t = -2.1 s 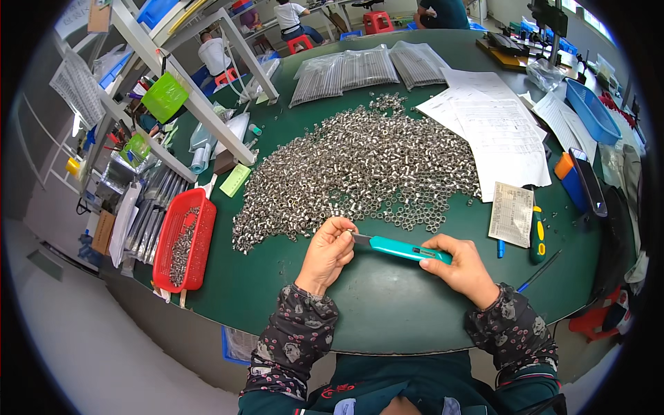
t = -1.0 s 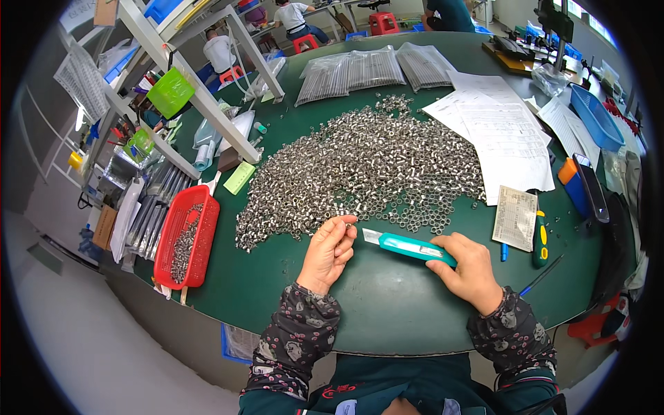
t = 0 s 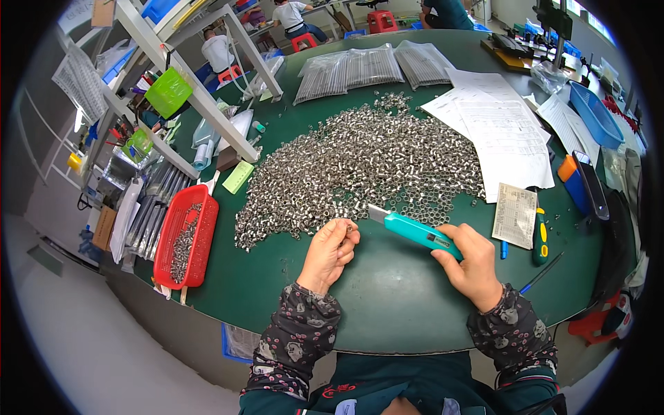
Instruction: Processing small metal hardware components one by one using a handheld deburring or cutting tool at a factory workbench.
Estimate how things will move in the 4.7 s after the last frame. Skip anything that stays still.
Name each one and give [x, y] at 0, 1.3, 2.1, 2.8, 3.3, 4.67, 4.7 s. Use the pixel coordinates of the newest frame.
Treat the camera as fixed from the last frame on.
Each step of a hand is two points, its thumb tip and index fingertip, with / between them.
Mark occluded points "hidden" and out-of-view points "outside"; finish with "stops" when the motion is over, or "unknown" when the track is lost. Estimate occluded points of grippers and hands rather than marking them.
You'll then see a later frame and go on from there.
teal utility knife: [418, 232] [425, 223] [441, 208] [410, 242] [405, 250] [412, 242] [412, 242]
small metal ring: hidden hidden hidden [347, 220] [354, 232] [346, 226] [347, 224]
left hand: [342, 222]/[353, 228] [344, 223]/[353, 228] [406, 231]/[404, 226] [342, 221]/[353, 221] [347, 223]/[355, 228] [335, 217]/[350, 224] [336, 217]/[351, 222]
right hand: [435, 254]/[442, 233] [441, 250]/[448, 231] [453, 233]/[464, 213] [427, 260]/[430, 244] [424, 266]/[425, 253] [431, 261]/[437, 241] [431, 261]/[436, 241]

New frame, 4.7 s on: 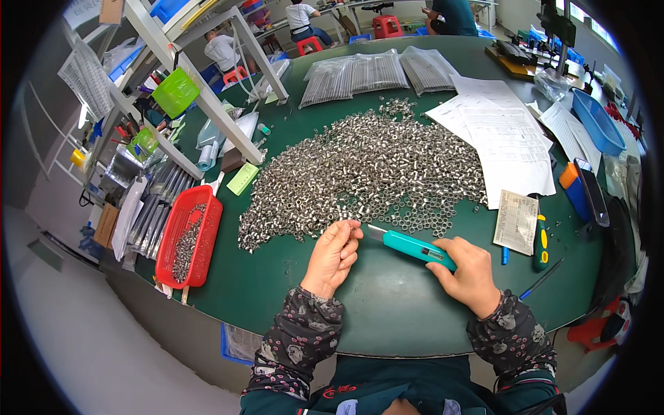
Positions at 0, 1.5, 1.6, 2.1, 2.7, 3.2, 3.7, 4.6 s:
teal utility knife: [415, 247] [410, 254] [409, 254] [412, 250] [410, 252] [446, 211] [446, 208] [414, 245]
left hand: [340, 221]/[355, 226] [349, 228]/[358, 225] [350, 228]/[359, 226] [350, 227]/[357, 218] [353, 231]/[357, 224] [361, 227]/[366, 229] [404, 233]/[401, 228] [349, 226]/[355, 225]
right hand: [433, 266]/[439, 247] [427, 271]/[431, 253] [427, 272]/[431, 254] [429, 268]/[434, 250] [428, 270]/[431, 252] [455, 238]/[459, 224] [455, 234]/[459, 222] [430, 263]/[432, 248]

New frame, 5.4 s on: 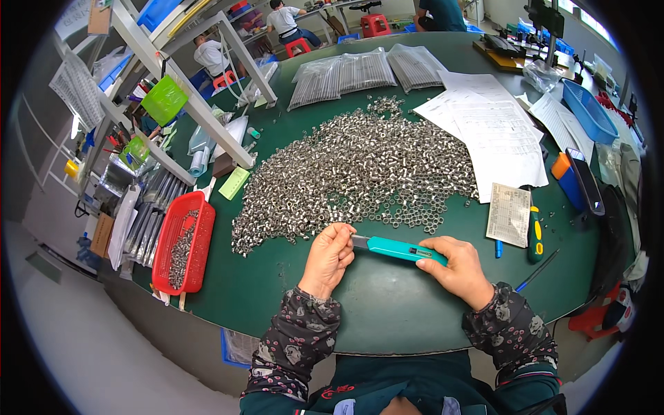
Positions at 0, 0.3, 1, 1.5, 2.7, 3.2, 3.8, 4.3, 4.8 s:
teal utility knife: [400, 250] [400, 249] [414, 231] [407, 241] [402, 251] [402, 249] [400, 252] [402, 255] [409, 254]
small metal ring: [351, 236] [349, 236] [340, 228] [340, 223] [351, 235] [350, 238] [348, 244] [353, 256] [361, 263]
left hand: [344, 228]/[350, 231] [342, 226]/[351, 233] [330, 221]/[343, 236] [329, 222]/[339, 226] [342, 227]/[352, 234] [343, 227]/[350, 239] [345, 231]/[344, 247] [356, 246]/[343, 261] [364, 253]/[351, 266]
right hand: [421, 264]/[423, 248] [421, 263]/[425, 246] [435, 252]/[440, 233] [426, 259]/[431, 239] [421, 264]/[424, 247] [424, 262]/[426, 246] [425, 263]/[427, 246] [435, 261]/[432, 241] [447, 256]/[438, 240]

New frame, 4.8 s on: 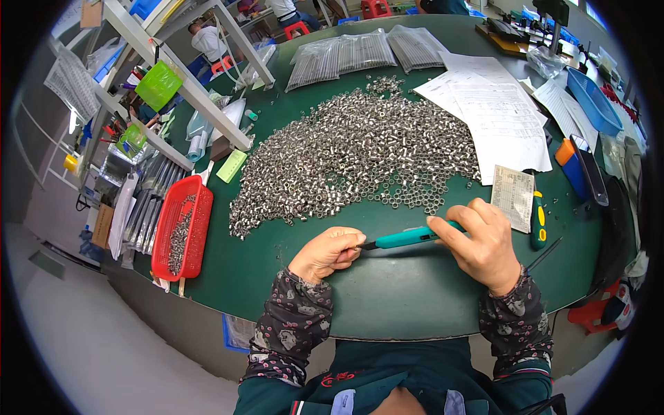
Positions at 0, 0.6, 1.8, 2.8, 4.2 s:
small metal ring: [360, 245] [347, 210] [351, 216] [342, 207] [347, 209]
left hand: [363, 234]/[350, 248] [340, 213]/[343, 206] [347, 215]/[353, 210] [333, 206]/[341, 203] [339, 211]/[344, 205]
right hand: [448, 239]/[438, 222] [428, 241]/[429, 223] [428, 240]/[431, 220] [425, 247]/[431, 229] [426, 245]/[433, 224]

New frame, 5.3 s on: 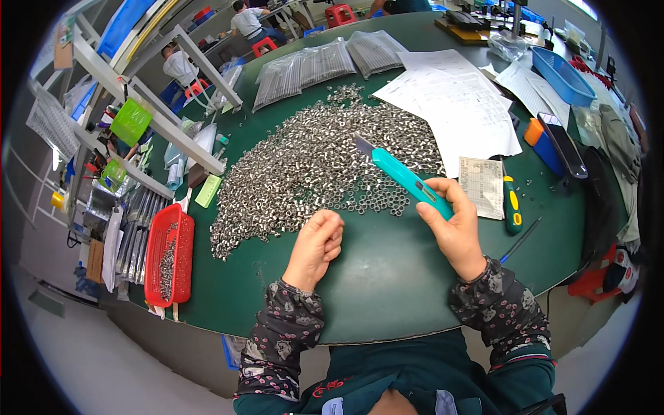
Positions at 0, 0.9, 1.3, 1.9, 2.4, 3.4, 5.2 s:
teal utility knife: [406, 178] [384, 206] [375, 228] stops
left hand: [335, 221]/[339, 223] [324, 221]/[329, 212] [310, 218]/[318, 215] [311, 219]/[318, 214] stops
right hand: [418, 207]/[426, 190] [402, 227]/[409, 207] [395, 244]/[398, 226] stops

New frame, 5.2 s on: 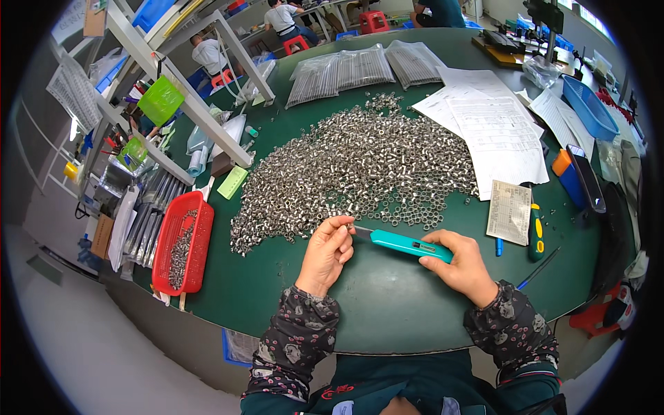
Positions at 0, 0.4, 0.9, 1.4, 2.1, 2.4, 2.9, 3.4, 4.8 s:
teal utility knife: [405, 245] [407, 237] [403, 244] [429, 208] [423, 217] [409, 235] [407, 242] [405, 248] [408, 237]
small metal ring: hidden hidden hidden hidden [367, 227] [348, 223] [351, 225] [353, 230] [350, 225]
left hand: [344, 228]/[349, 218] [344, 229]/[353, 222] [346, 230]/[354, 223] [376, 225]/[375, 226] [361, 224]/[361, 224] [344, 226]/[352, 223] [351, 228]/[352, 220] [350, 229]/[353, 222] [345, 226]/[351, 225]
right hand: [423, 262]/[427, 244] [426, 257]/[432, 239] [424, 261]/[428, 243] [442, 233]/[448, 217] [436, 240]/[441, 224] [425, 255]/[430, 239] [423, 260]/[428, 243] [423, 262]/[427, 247] [426, 256]/[433, 239]

